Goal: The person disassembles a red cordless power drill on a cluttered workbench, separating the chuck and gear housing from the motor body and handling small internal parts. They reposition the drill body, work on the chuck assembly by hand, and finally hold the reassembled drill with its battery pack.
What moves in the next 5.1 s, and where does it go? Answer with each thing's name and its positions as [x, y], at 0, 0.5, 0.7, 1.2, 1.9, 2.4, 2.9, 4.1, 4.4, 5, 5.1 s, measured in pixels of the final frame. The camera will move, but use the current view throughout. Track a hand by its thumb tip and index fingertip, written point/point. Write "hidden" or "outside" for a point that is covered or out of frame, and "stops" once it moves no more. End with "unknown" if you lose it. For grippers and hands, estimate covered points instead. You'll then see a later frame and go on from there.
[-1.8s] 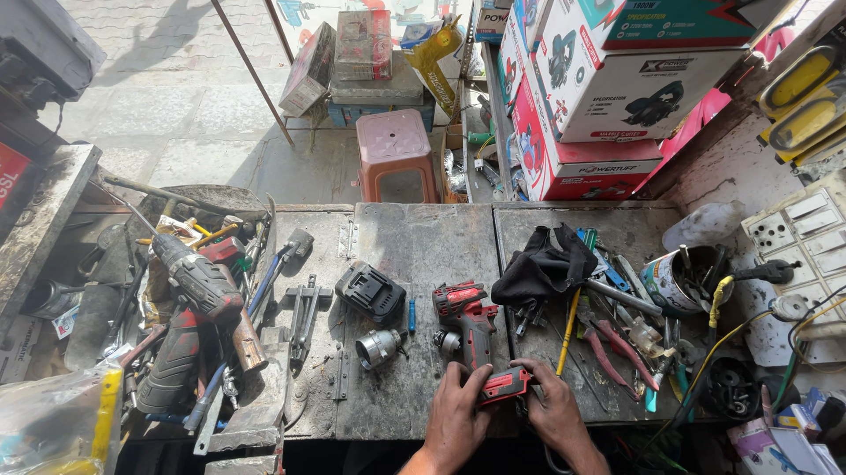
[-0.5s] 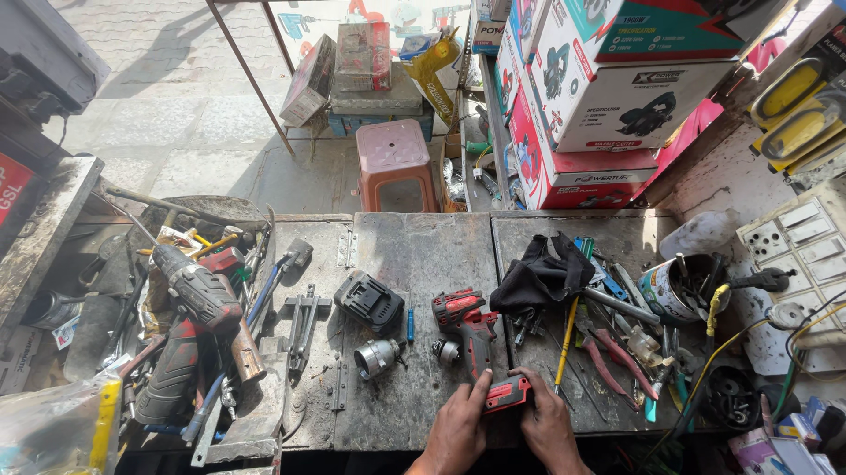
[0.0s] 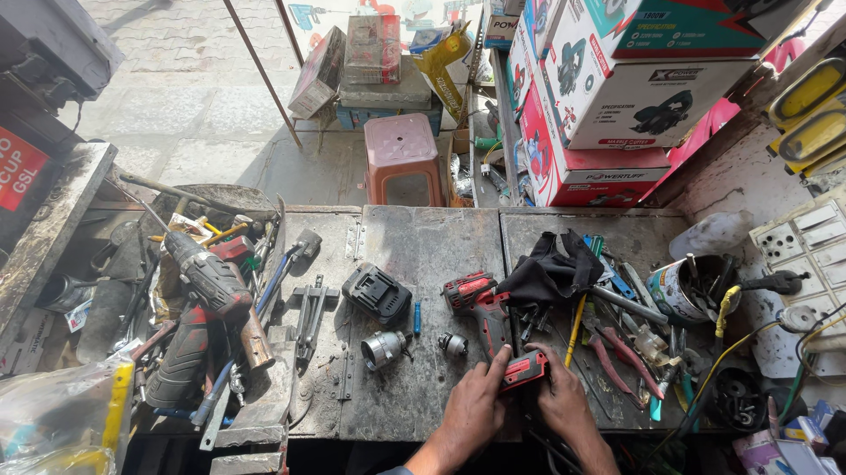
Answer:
round steel chuck and spring assembly: [453, 344] [456, 344] [457, 344] [447, 330] [448, 333] [454, 340] [453, 352] [462, 370] stops
left hand: [497, 401]/[504, 343] [447, 360]/[464, 333] [463, 362]/[456, 329] [428, 313]/[456, 330] [434, 327]/[458, 325] [437, 351]/[459, 320] [448, 371]/[459, 331] [450, 389]/[460, 350] stops
right hand: [539, 375]/[531, 344] [560, 401]/[568, 378] [545, 407]/[549, 386] [465, 370]/[480, 343] [448, 358]/[467, 332] [461, 366]/[477, 334] [474, 371]/[473, 346] [478, 382]/[474, 356] stops

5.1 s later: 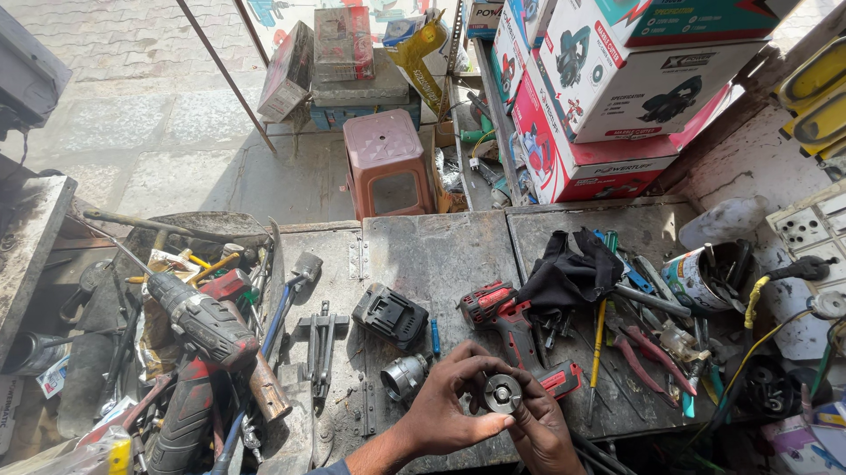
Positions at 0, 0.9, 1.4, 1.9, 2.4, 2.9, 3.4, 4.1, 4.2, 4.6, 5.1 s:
left hand: [507, 422]/[509, 379] [505, 422]/[512, 378] [505, 422]/[513, 378] [507, 413]/[510, 364] [498, 390]/[512, 357] [494, 382]/[519, 370] [484, 368]/[516, 389] [485, 371]/[512, 404] [485, 371]/[511, 407] [484, 373]/[519, 399] [482, 371]/[518, 394]
right hand: [514, 404]/[504, 371] [515, 405]/[506, 371] [515, 404]/[506, 371] [521, 399]/[514, 370] [516, 403]/[526, 369] [516, 409]/[528, 377] [503, 425]/[525, 380] [484, 437]/[525, 390] [481, 434]/[524, 389] [489, 432]/[527, 399] [488, 431]/[534, 397]

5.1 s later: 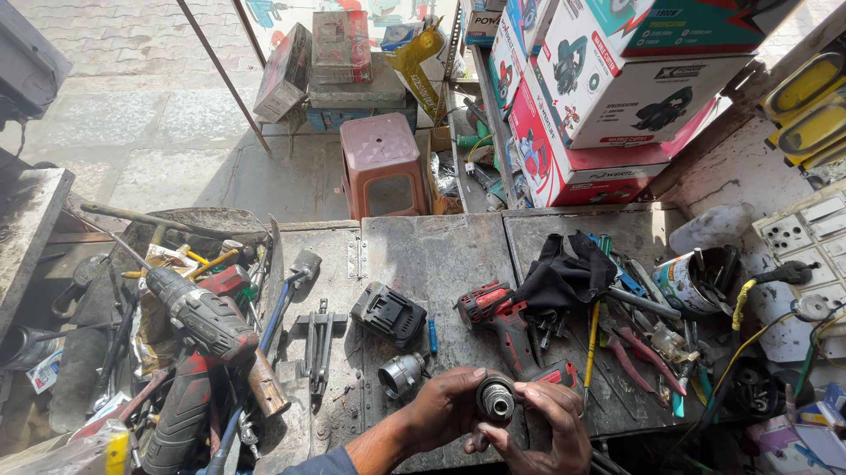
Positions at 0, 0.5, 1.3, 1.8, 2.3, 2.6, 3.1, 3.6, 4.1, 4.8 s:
round steel chuck and spring assembly: [496, 400] [493, 396] [500, 364] [507, 373] [508, 374] [506, 373] [500, 383] [503, 389] stops
left hand: [479, 368]/[514, 391] [477, 364]/[513, 386] [485, 363]/[501, 341] [489, 374]/[507, 349] [493, 379]/[510, 353] [496, 384]/[508, 352] [508, 407]/[502, 363] stops
right hand: [485, 426]/[531, 393] [488, 426]/[528, 394] [519, 394]/[535, 372] [510, 395]/[522, 363] [512, 394]/[522, 361] [512, 393]/[519, 360] [502, 402]/[494, 371] [502, 410]/[497, 370] stops

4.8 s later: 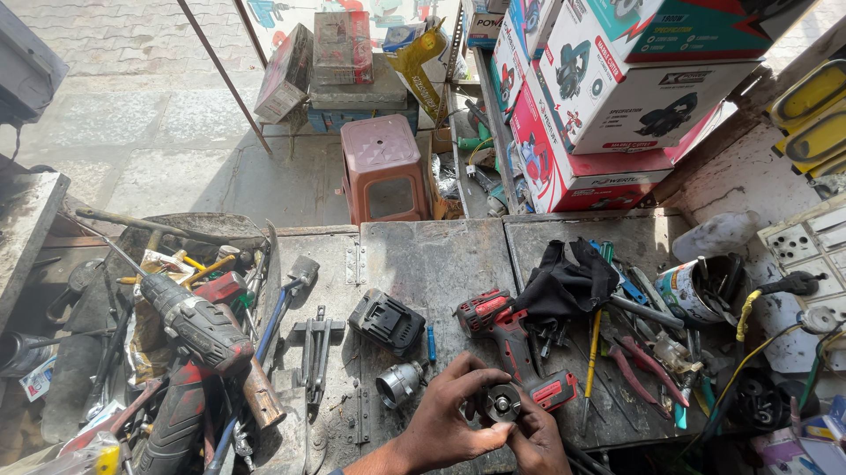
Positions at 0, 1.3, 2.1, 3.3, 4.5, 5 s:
round steel chuck and spring assembly: [502, 402] [502, 401] [509, 398] [455, 397] [490, 375] [495, 379]
left hand: [503, 428]/[506, 382] [507, 429]/[504, 383] [498, 434]/[508, 366] [443, 348]/[452, 376] [479, 381]/[492, 357] [498, 410]/[499, 358]
right hand: [502, 422]/[494, 383] [505, 423]/[493, 388] [519, 416]/[516, 371] [447, 421]/[467, 372] [508, 381]/[496, 360] [517, 383]/[503, 363]

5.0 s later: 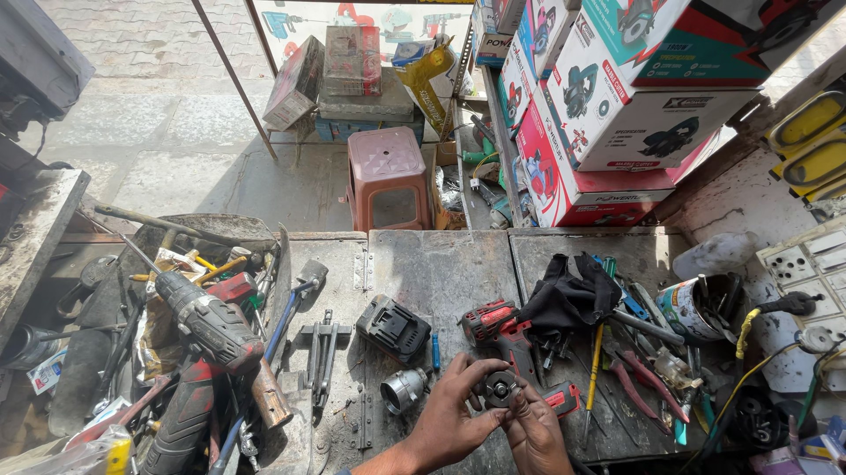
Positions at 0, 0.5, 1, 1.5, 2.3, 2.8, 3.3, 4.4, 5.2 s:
round steel chuck and spring assembly: [500, 388] [493, 385] [417, 307] [419, 306] [430, 316] [445, 332] [445, 336] [448, 335] [432, 325]
silver bell-shaped gear housing: [403, 389] [403, 389] [403, 389] [430, 388] [467, 386] [484, 392] [468, 382] [460, 355] [454, 355]
left hand: [504, 417]/[506, 366] [503, 412]/[502, 366] [431, 315]/[418, 289] [434, 308]/[423, 291] [446, 319]/[435, 303] [461, 347]/[444, 315] [458, 353]/[443, 316] [449, 354]/[442, 312] [438, 322]/[433, 314]
right hand: [520, 393]/[506, 374] [511, 390]/[503, 371] [491, 392]/[486, 379] [400, 421]/[408, 374] [460, 404]/[480, 368] [479, 406]/[494, 376] [464, 402]/[484, 362] [434, 383]/[425, 356] [420, 382]/[422, 368]

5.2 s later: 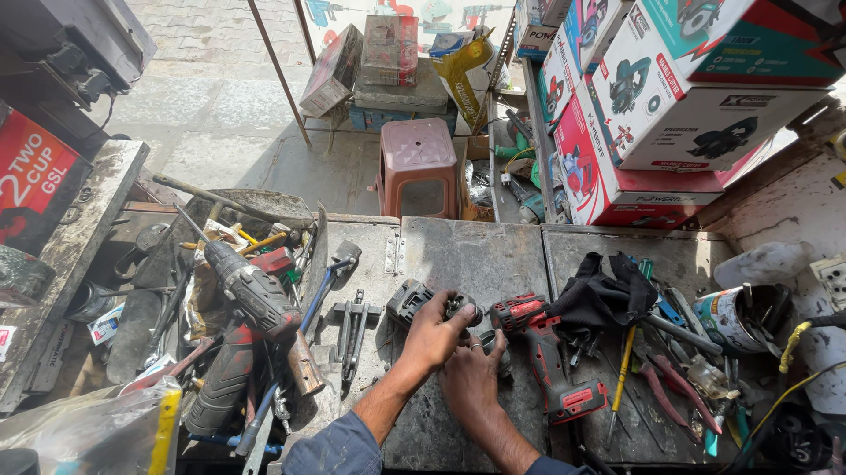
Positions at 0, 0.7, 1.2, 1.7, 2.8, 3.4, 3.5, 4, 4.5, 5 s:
red and grey cordless drill body: [546, 355] [546, 355] [546, 355] [546, 355] [545, 356] [526, 361] [521, 361] [537, 338] [527, 354] [517, 356]
round steel chuck and spring assembly: [461, 311] [469, 319] [469, 320] [455, 334] hidden hidden hidden [455, 372] stops
silver bell-shaped gear housing: [481, 343] [484, 340] [485, 342] [491, 347] [502, 352] [477, 343] [479, 343] [563, 378] [623, 376] [614, 368]
left hand: [468, 309]/[463, 301] [480, 327]/[467, 298] [479, 331]/[465, 299] [470, 347]/[453, 329] [499, 364]/[485, 347] [481, 372]/[465, 357] [481, 370]/[465, 357] [555, 412]/[546, 390] [538, 374]/[508, 356] [535, 378]/[512, 355]
right hand: [445, 368]/[447, 354] [445, 363]/[445, 348] [444, 362]/[444, 346] [495, 390]/[496, 370] [535, 359]/[545, 366] [513, 362]/[528, 370] [508, 360]/[522, 374] [563, 418]/[579, 353] [595, 379]/[640, 358] [584, 373]/[638, 349]

